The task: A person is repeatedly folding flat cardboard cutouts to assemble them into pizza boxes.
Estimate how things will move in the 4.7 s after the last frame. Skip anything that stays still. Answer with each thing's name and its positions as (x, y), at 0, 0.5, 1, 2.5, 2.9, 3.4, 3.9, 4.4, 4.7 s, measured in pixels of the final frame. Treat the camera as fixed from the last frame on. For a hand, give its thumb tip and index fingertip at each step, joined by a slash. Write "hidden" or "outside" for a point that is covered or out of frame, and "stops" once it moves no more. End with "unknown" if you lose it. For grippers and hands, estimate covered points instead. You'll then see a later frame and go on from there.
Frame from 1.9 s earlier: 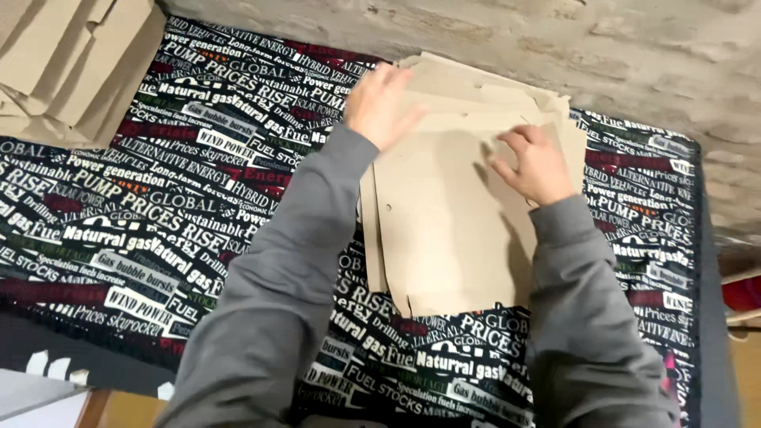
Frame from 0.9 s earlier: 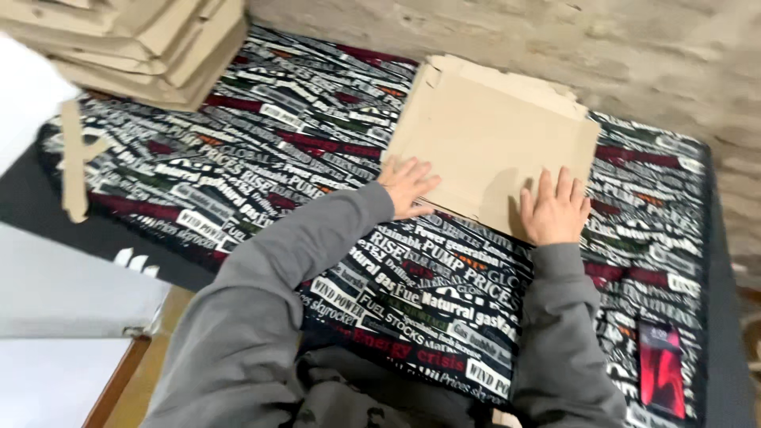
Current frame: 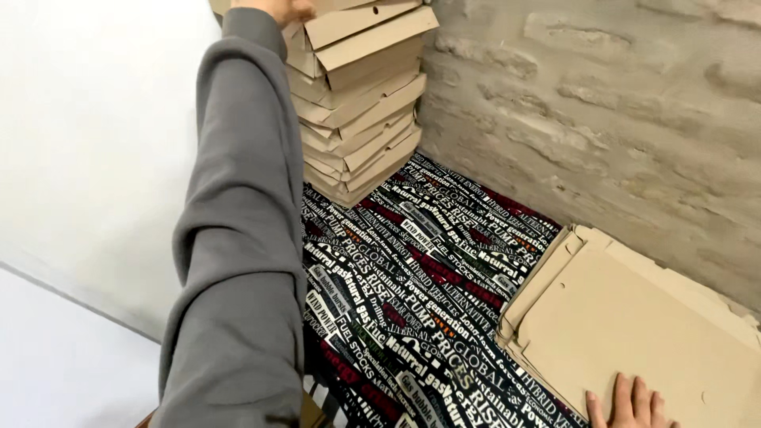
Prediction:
cardboard pizza box lid: hidden hidden (398, 134) (398, 301) (401, 325) stops
cardboard pizza box tray: hidden hidden (393, 151) outside outside outside outside outside outside
right hand: (591, 391)/(623, 371) (589, 412)/(623, 390) (601, 404)/(633, 382) outside outside outside outside outside outside

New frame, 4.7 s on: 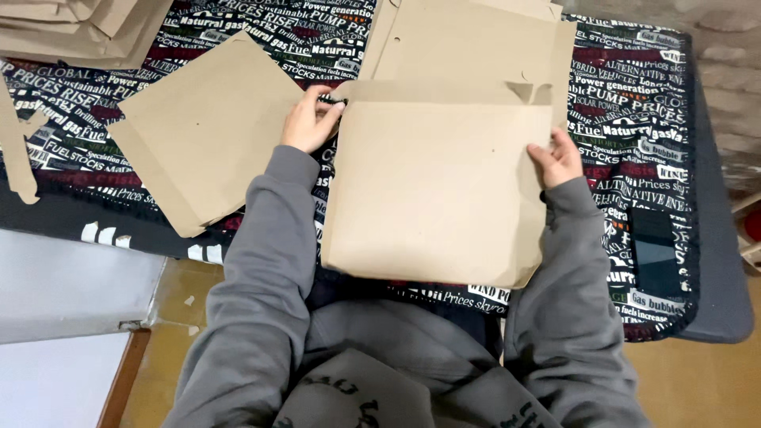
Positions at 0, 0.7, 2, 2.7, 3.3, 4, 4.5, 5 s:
cardboard pizza box lid: (214, 131) (214, 131) (214, 131) (214, 131) (214, 131) (214, 131) (233, 95) (399, 98)
cardboard pizza box tray: (438, 184) (491, 120) (449, 62) (454, 65) (455, 71) (463, 66) stops
left hand: (337, 103)/(328, 89) (362, 123)/(371, 103) (345, 104)/(345, 78) (350, 101)/(353, 80) (363, 102)/(355, 78) (354, 153)/(340, 97) (329, 86)/(330, 74) (469, 201)/(474, 190)
right hand: (523, 147)/(531, 127) (593, 128)/(611, 115) (536, 129)/(524, 135) (541, 145)/(532, 132) (542, 147)/(560, 107) (528, 141)/(536, 140) (496, 154)/(506, 146) (484, 153)/(485, 131)

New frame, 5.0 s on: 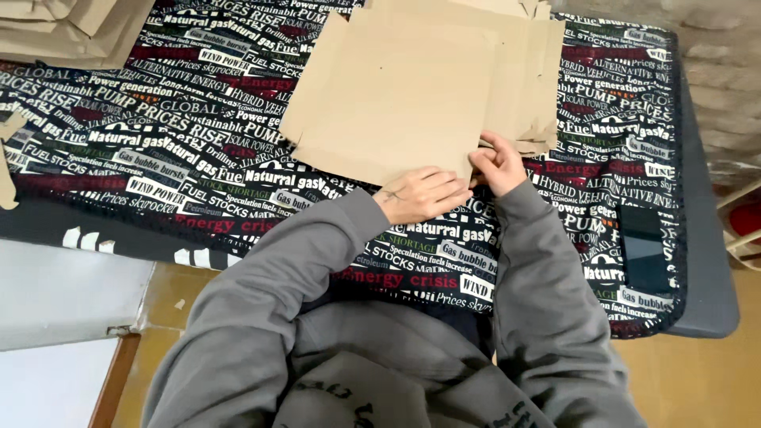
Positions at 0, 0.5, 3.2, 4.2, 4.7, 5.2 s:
cardboard pizza box lid: (390, 97) (444, 81) (465, 60) stops
cardboard pizza box lid: hidden hidden hidden (284, 184) (109, 46) (388, 60)
cardboard pizza box tray: hidden hidden hidden (301, 278) (348, 286) (348, 286)
left hand: (461, 201)/(466, 190) (411, 133)/(420, 121) unknown
right hand: (476, 152)/(477, 130) (533, 131)/(542, 108) (497, 146)/(495, 140) (504, 139)/(499, 138) (511, 137)/(507, 131) (514, 141)/(511, 125)

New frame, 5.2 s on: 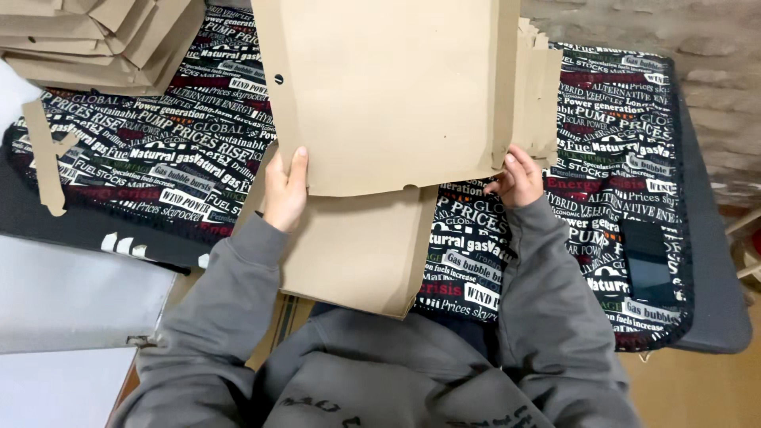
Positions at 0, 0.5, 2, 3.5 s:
cardboard pizza box lid: (390, 83) (397, 90) (502, 101) hidden
cardboard pizza box tray: (351, 244) (351, 244) (344, 128) (458, 93)
left hand: (299, 143)/(306, 136) (307, 142)/(311, 139) (260, 163)/(263, 143) (402, 112)/(391, 90)
right hand: (508, 156)/(505, 142) (489, 163)/(490, 153) (484, 168)/(464, 167) (523, 162)/(530, 145)

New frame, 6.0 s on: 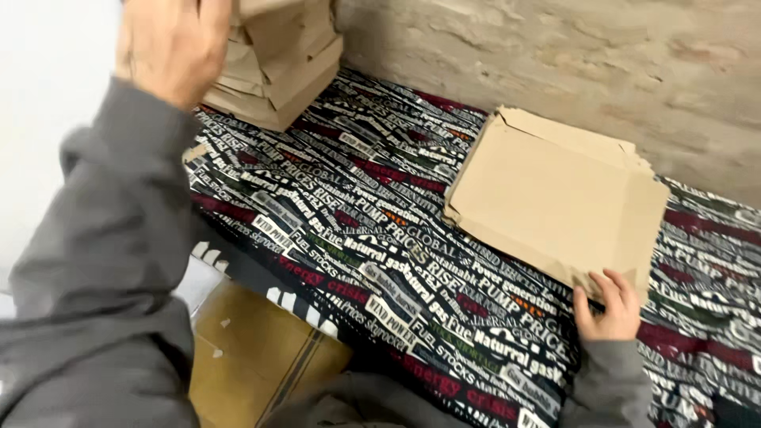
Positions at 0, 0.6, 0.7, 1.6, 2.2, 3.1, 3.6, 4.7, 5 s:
cardboard pizza box lid: (256, 6) (475, 353) (475, 349) (414, 135) (533, 170) (575, 181) (567, 205) stops
cardboard pizza box tray: hidden hidden hidden (479, 361) (479, 361) (479, 361) (479, 361) (482, 340) (480, 342)
left hand: (200, 6)/(209, 20) (361, 376)/(384, 376) (359, 391)/(390, 370) (338, 200)/(345, 176) (432, 208)/(435, 204) (484, 179)/(474, 169) (451, 222)/(440, 218) (444, 219)/(451, 220) (442, 224)/(451, 225)
right hand: (579, 287)/(592, 277) (605, 278)/(587, 268) (590, 278)/(580, 271) (630, 284)/(620, 275) (612, 283)/(614, 266) (630, 290)/(686, 272) (606, 287)/(632, 273) (596, 290)/(597, 281) (584, 297)/(580, 289)

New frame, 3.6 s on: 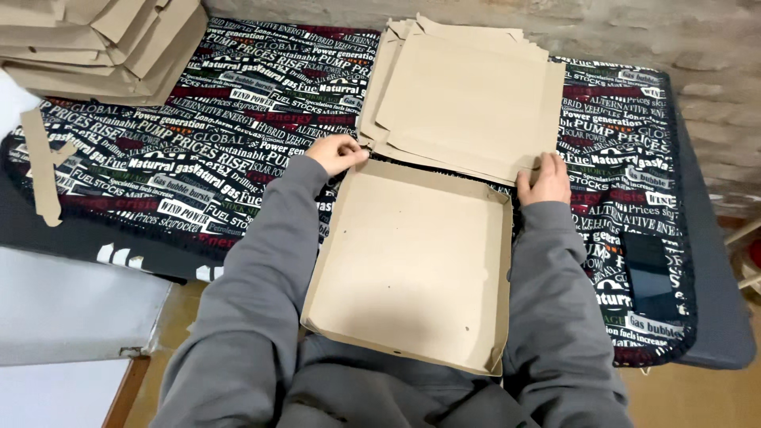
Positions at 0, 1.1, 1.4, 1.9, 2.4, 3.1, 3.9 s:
cardboard pizza box tray: (413, 264) (413, 249) (413, 251) (411, 236) (419, 142) (406, 162) (406, 96)
left hand: (363, 150)/(353, 151) (356, 149)/(363, 149) (354, 154)/(363, 153) (344, 146)/(351, 142) (302, 120)/(305, 113) (302, 122)/(305, 115) (302, 131)/(307, 136)
right hand: (521, 172)/(539, 153) (509, 175)/(508, 167) (501, 186)/(497, 180) (522, 169)/(521, 157) (549, 156)/(527, 161) (516, 194)/(504, 169) (483, 173)/(476, 169)

